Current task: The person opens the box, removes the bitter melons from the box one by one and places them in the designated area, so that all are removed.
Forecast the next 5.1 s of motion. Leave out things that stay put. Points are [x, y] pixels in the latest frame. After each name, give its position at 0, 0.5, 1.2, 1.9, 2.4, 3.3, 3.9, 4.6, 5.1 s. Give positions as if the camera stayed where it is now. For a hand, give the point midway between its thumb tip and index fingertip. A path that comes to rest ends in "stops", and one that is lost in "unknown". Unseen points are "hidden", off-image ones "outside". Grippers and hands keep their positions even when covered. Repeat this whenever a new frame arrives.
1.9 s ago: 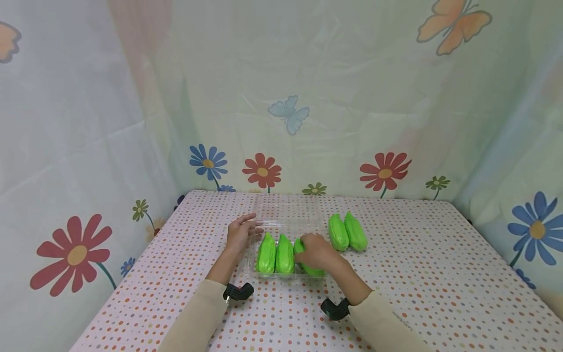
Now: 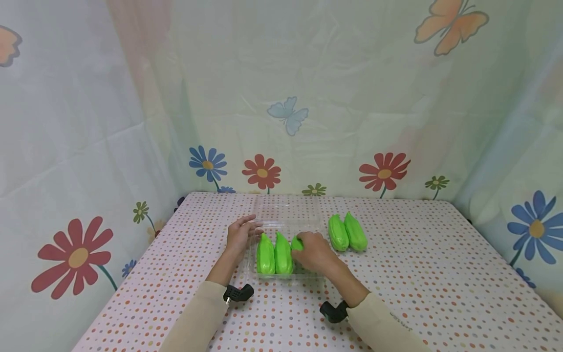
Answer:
green toy bitter melon: [304, 252] [306, 245] [313, 235] [326, 222] [338, 218] [361, 215] [369, 220] [372, 226] [371, 231]
right hand: [307, 247] [309, 239] [315, 228] [330, 216] [343, 211] [369, 207] [379, 209] [383, 215] [382, 220]

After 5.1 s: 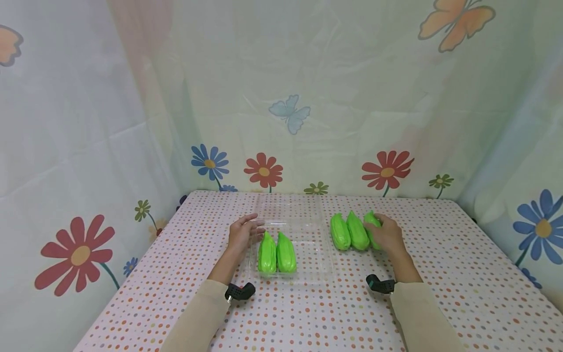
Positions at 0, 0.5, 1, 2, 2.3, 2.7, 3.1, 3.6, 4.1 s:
right hand: [385, 219] [384, 219] [386, 218] [387, 214] [385, 211] [378, 209] [375, 205] [364, 201] [350, 202]

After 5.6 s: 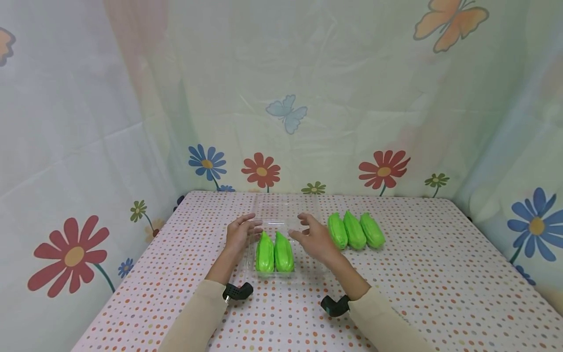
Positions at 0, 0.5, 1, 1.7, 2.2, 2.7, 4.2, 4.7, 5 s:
green toy bitter melon: [283, 253] [283, 253] [283, 253] [284, 254] [286, 259] [286, 259] [291, 251] [292, 239] [297, 234]
right hand: [306, 223] [298, 230] [293, 235] [291, 244] [291, 249] [288, 256] [293, 246] [297, 232] [301, 227]

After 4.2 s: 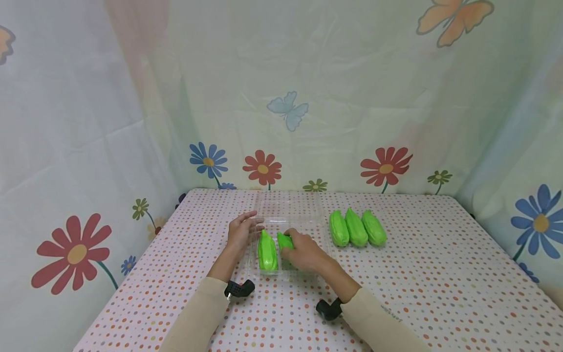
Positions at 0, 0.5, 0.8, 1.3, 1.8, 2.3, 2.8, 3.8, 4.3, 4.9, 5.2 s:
green toy bitter melon: [292, 248] [294, 237] [299, 232] [310, 223] [321, 213] [337, 206] [355, 203] [382, 206] [383, 208] [388, 209] [391, 216]
right hand: [295, 243] [298, 230] [303, 225] [315, 215] [327, 205] [345, 197] [364, 192] [393, 192] [396, 193] [400, 194] [401, 200]

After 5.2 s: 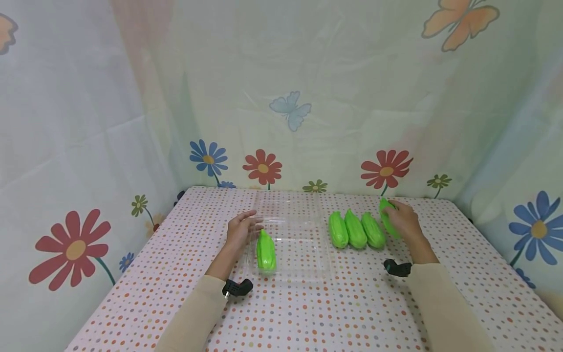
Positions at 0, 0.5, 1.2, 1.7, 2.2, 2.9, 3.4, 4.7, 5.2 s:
green toy bitter melon: [391, 218] [390, 227] stops
right hand: [400, 203] [397, 212] [394, 214] [395, 213] [400, 211] [396, 203] [389, 196] [347, 192] [334, 198]

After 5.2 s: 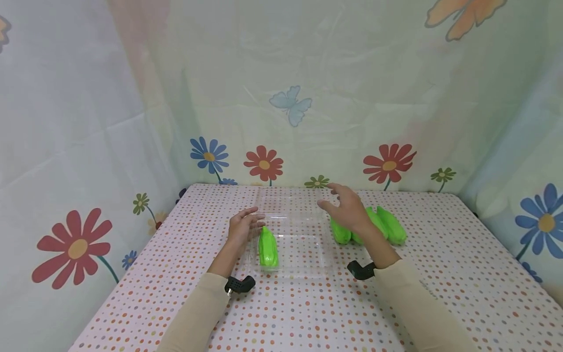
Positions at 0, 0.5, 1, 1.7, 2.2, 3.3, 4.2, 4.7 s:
right hand: [336, 194] [316, 205] [304, 214] [291, 221] [283, 229] [276, 243] [274, 249] [278, 242]

